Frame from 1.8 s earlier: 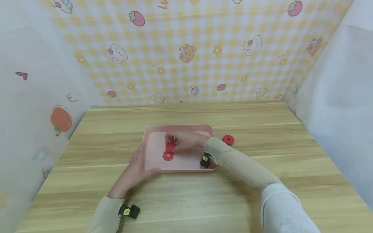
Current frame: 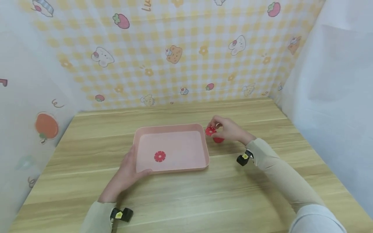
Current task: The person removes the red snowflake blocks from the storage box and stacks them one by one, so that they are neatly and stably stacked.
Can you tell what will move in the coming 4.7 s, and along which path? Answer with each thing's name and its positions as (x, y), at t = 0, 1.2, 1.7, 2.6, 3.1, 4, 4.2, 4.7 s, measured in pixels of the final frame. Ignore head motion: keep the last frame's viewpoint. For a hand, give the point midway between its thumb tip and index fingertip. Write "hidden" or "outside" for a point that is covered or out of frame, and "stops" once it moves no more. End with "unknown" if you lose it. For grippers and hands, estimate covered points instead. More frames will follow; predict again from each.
red snowflake block: (210, 131) (218, 137) stops
right hand: (210, 133) (216, 135) (204, 130) (172, 136) (156, 149) (155, 159) (155, 158) (152, 157)

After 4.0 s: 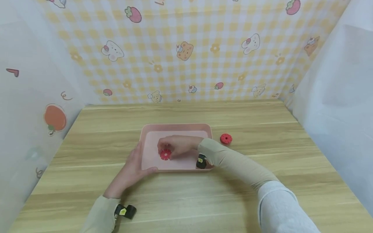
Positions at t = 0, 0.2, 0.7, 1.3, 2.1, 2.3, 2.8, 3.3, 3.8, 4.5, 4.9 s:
red snowflake block: (166, 154) (166, 154) (164, 155) (165, 155) (165, 154) (165, 152) (167, 146) (180, 134) (202, 129) (227, 136) (227, 137)
right hand: (162, 157) (161, 157) (159, 155) (160, 156) (160, 155) (161, 154) (164, 147) (176, 135) (199, 129) (224, 136) (226, 138)

